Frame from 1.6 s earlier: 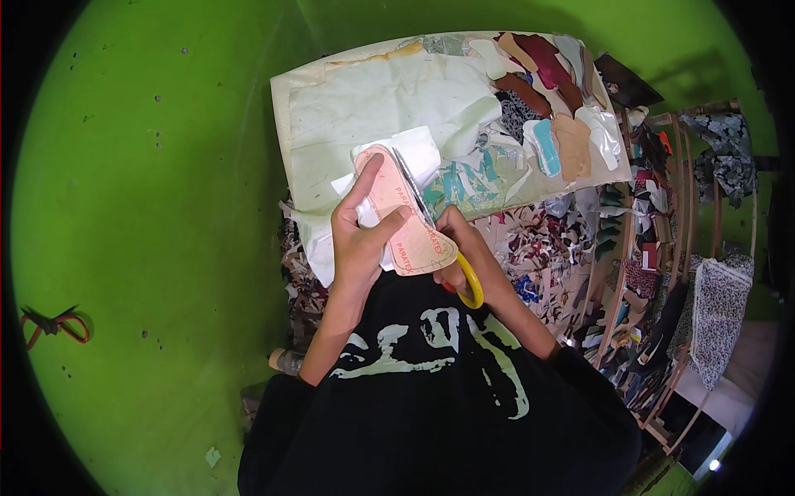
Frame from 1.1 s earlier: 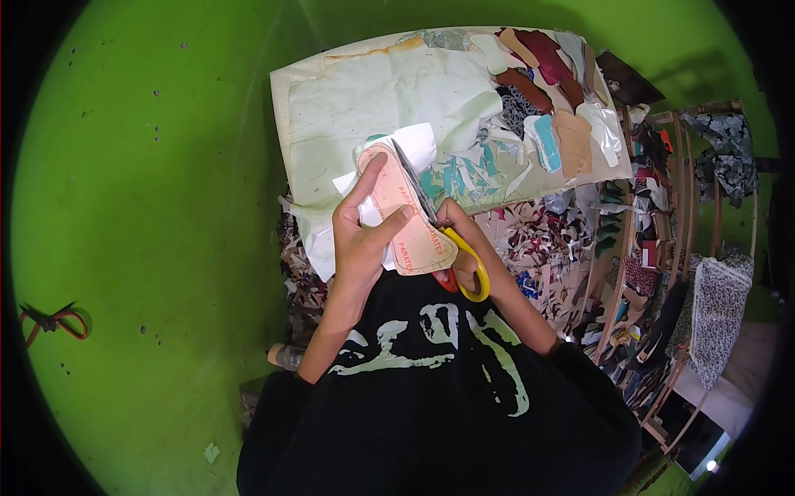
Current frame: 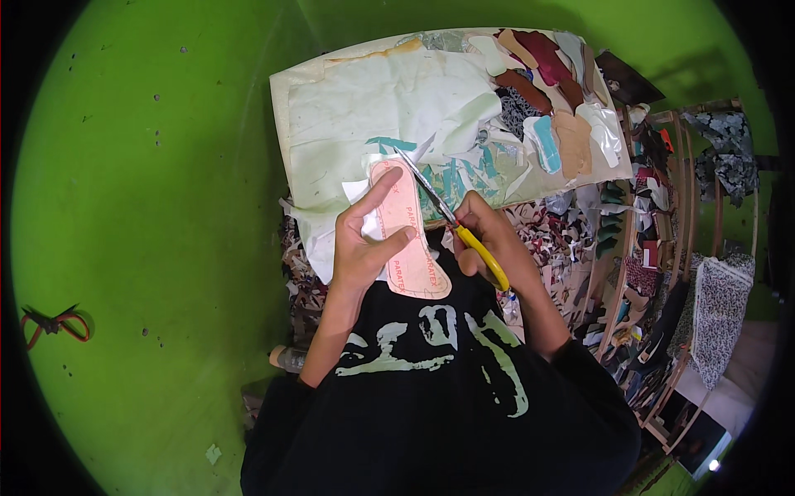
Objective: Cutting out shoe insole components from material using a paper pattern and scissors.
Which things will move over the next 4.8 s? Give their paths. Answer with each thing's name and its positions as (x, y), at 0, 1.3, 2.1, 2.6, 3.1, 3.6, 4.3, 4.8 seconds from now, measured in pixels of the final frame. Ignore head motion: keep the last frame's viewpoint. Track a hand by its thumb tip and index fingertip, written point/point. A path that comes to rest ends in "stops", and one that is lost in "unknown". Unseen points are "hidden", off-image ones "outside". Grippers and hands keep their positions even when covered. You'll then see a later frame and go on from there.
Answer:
pink paper pattern: (402, 223) (398, 222) (382, 194) (386, 196) (389, 193) (389, 197) (401, 193) (395, 185)
scissors with yellow and red handles: (452, 221) (464, 204) (467, 163) (472, 168) (477, 170) (475, 166) (462, 99) (462, 119)
small white and teal insole material piece: (369, 202) (370, 182) (364, 151) (370, 151) (372, 149) (374, 154) (400, 152) (391, 154)
left hand: (412, 232)/(397, 175) (399, 236)/(412, 175) (384, 213)/(416, 163) (386, 211)/(411, 168) (388, 210)/(424, 164) (389, 211)/(430, 169) (401, 215)/(437, 190) (371, 206)/(383, 131)
right hand: (449, 272)/(467, 225) (456, 269)/(476, 199) (488, 256)/(489, 151) (493, 264)/(487, 150) (501, 269)/(491, 160) (502, 259)/(495, 157) (440, 159)/(442, 109) (446, 174)/(445, 136)

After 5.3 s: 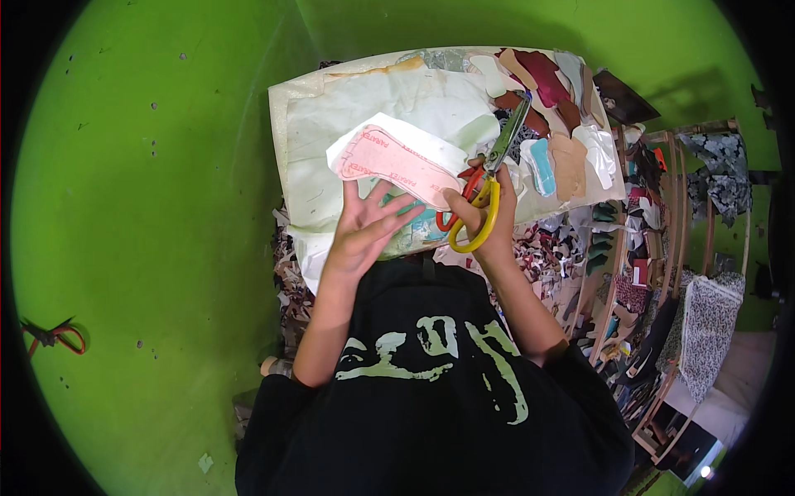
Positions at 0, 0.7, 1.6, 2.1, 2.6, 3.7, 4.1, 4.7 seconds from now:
pink paper pattern: (397, 164) (364, 193) (359, 196) (369, 194) (386, 193) (405, 208) (414, 214) (404, 211)
scissors with yellow and red handles: (492, 165) (465, 199) (448, 257) (455, 260) (462, 263) (463, 264) (464, 262) (497, 248)
small white and teal insole material piece: (404, 139) (385, 167) (387, 163) (405, 167) (423, 175) (434, 182) (445, 192) (422, 175)
left hand: (396, 218)/(366, 153) (410, 211)/(376, 178) (410, 213)/(373, 184) (419, 220)/(385, 183) (428, 229)/(398, 182) (436, 250)/(409, 181) (441, 260)/(418, 189) (435, 254)/(407, 191)
right hand: (446, 194)/(472, 168) (413, 232)/(446, 195) (433, 303)/(459, 267) (438, 315)/(465, 267) (452, 325)/(473, 269) (449, 316)/(473, 269) (445, 310)/(476, 263) (468, 282)/(466, 256)

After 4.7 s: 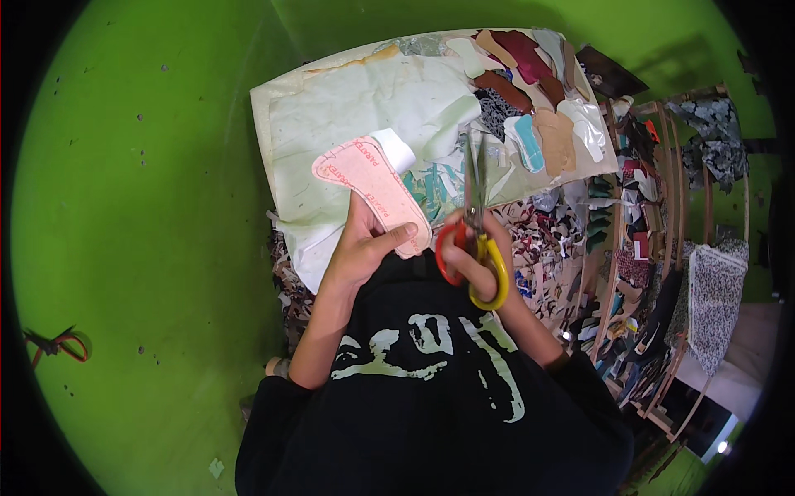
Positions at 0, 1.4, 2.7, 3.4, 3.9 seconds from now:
pink paper pattern: (379, 190) (368, 215) (385, 216) (433, 201) (475, 188)
scissors with yellow and red handles: (475, 217) (445, 238) (422, 232) (463, 196) (508, 178)
small white and teal insole material piece: (394, 153) (379, 175) (377, 159) (396, 137) (456, 121)
left hand: (413, 229)/(382, 171) (343, 183)/(342, 170) (359, 182)/(356, 169) (417, 161)/(412, 147) (476, 148)/(470, 138)
right hand: (446, 254)/(445, 229) (437, 302)/(437, 252) (409, 291)/(434, 246) (451, 245)/(465, 207) (516, 221)/(517, 187)

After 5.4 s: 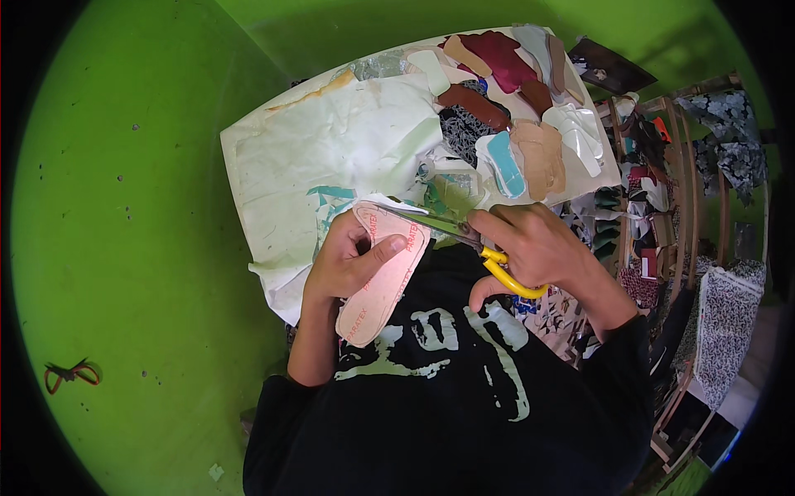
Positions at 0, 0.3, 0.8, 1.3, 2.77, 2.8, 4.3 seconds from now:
pink paper pattern: (388, 273) (388, 271) (392, 272) (393, 269) (396, 279) (397, 280) (320, 232)
scissors with yellow and red handles: (470, 234) (466, 230) (472, 234) (470, 232) (468, 235) (468, 235) (387, 205)
small white and teal insole material piece: (379, 201) (381, 198) (384, 199) (390, 197) (396, 211) (397, 214) hidden
left hand: (400, 240)/(406, 225) (401, 242)/(410, 222) (405, 243)/(412, 223) (406, 239)/(413, 221) (411, 245)/(418, 234) (412, 247)/(419, 236) (306, 222)/(310, 207)
right hand: (478, 314)/(480, 225) (474, 313)/(472, 213) (482, 319)/(479, 219) (478, 319)/(477, 221) (477, 317)/(485, 222) (476, 317)/(483, 222) (392, 222)/(402, 198)

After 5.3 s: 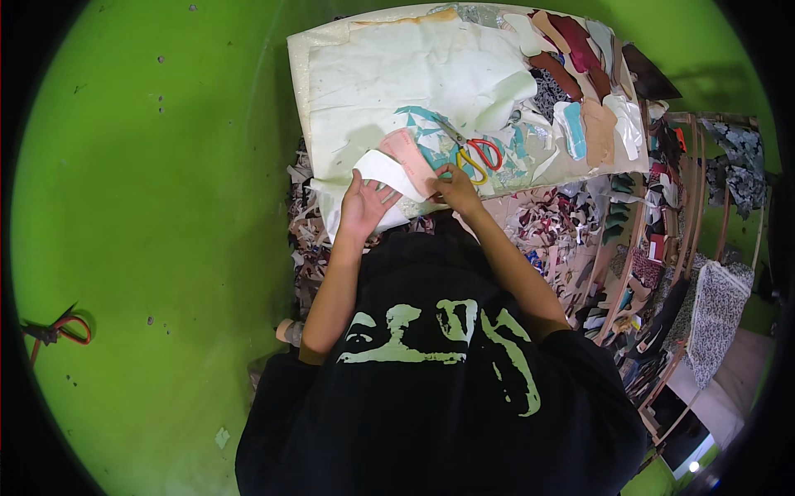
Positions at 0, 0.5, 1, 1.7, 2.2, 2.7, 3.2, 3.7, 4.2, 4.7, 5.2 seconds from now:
pink paper pattern: (411, 159) (419, 141) (419, 141) (419, 141) (419, 141) (419, 141) (419, 141) (414, 147) (417, 165) (363, 129) (384, 117)
small white and teal insole material piece: (388, 172) (385, 179) (480, 175) (575, 148) (574, 132) stops
folded white material sheet with teal underside: (334, 208) (334, 208) (334, 208) (334, 208) (334, 208) (334, 208) (334, 208) (334, 208) (353, 215) (328, 175) (341, 123)
left hand: (354, 167)/(380, 161) (347, 167)/(376, 163) (459, 156)/(462, 159) (561, 131)/(558, 126) (558, 105)/(562, 111) (549, 114)/(549, 109) (378, 163)/(375, 160) (319, 214)/(309, 201) (338, 194)/(322, 189) (324, 139)/(318, 129) (331, 141)/(296, 130)
right hand: (426, 183)/(433, 179) (411, 197)/(415, 186) (491, 202)/(491, 194) (578, 169)/(579, 168) (577, 164)/(581, 155) (565, 163)/(567, 157) (447, 190)/(448, 180) (427, 172)/(442, 166) (424, 184)/(420, 179) (379, 154)/(378, 153) (397, 139)/(395, 137)

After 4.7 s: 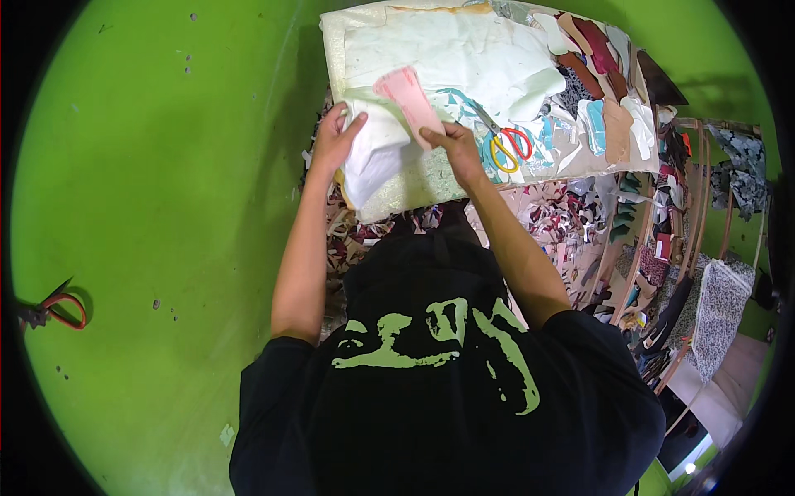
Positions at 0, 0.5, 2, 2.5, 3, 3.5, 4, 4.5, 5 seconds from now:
pink paper pattern: (412, 103) (425, 97) (395, 140) (391, 146) (378, 172) (382, 182) (388, 190) (385, 198) (386, 207)
scissors with yellow and red handles: (494, 129) (494, 129) (494, 129) (494, 129) (490, 129) (510, 135) (457, 179) (452, 183) (446, 193)
folded white material sheet with teal underside: (376, 146) (384, 98) (391, 101) (392, 106) (392, 125) (393, 137) (391, 151) (390, 163) (390, 171)
left hand: (363, 113)/(355, 104) (365, 118)/(326, 106) (369, 146)/(387, 138) (397, 152)/(394, 150) (393, 178)/(362, 184) (408, 181)/(395, 175) (424, 180)/(403, 183) (424, 187)/(402, 190) (424, 197)/(403, 198)
right hand: (424, 131)/(420, 131) (435, 120)/(431, 119) (417, 141)/(417, 131) (429, 144)/(431, 131) (503, 151)/(505, 130) (512, 162)/(518, 138) (461, 179)/(471, 185) (457, 187)/(472, 189) (450, 196)/(465, 199)

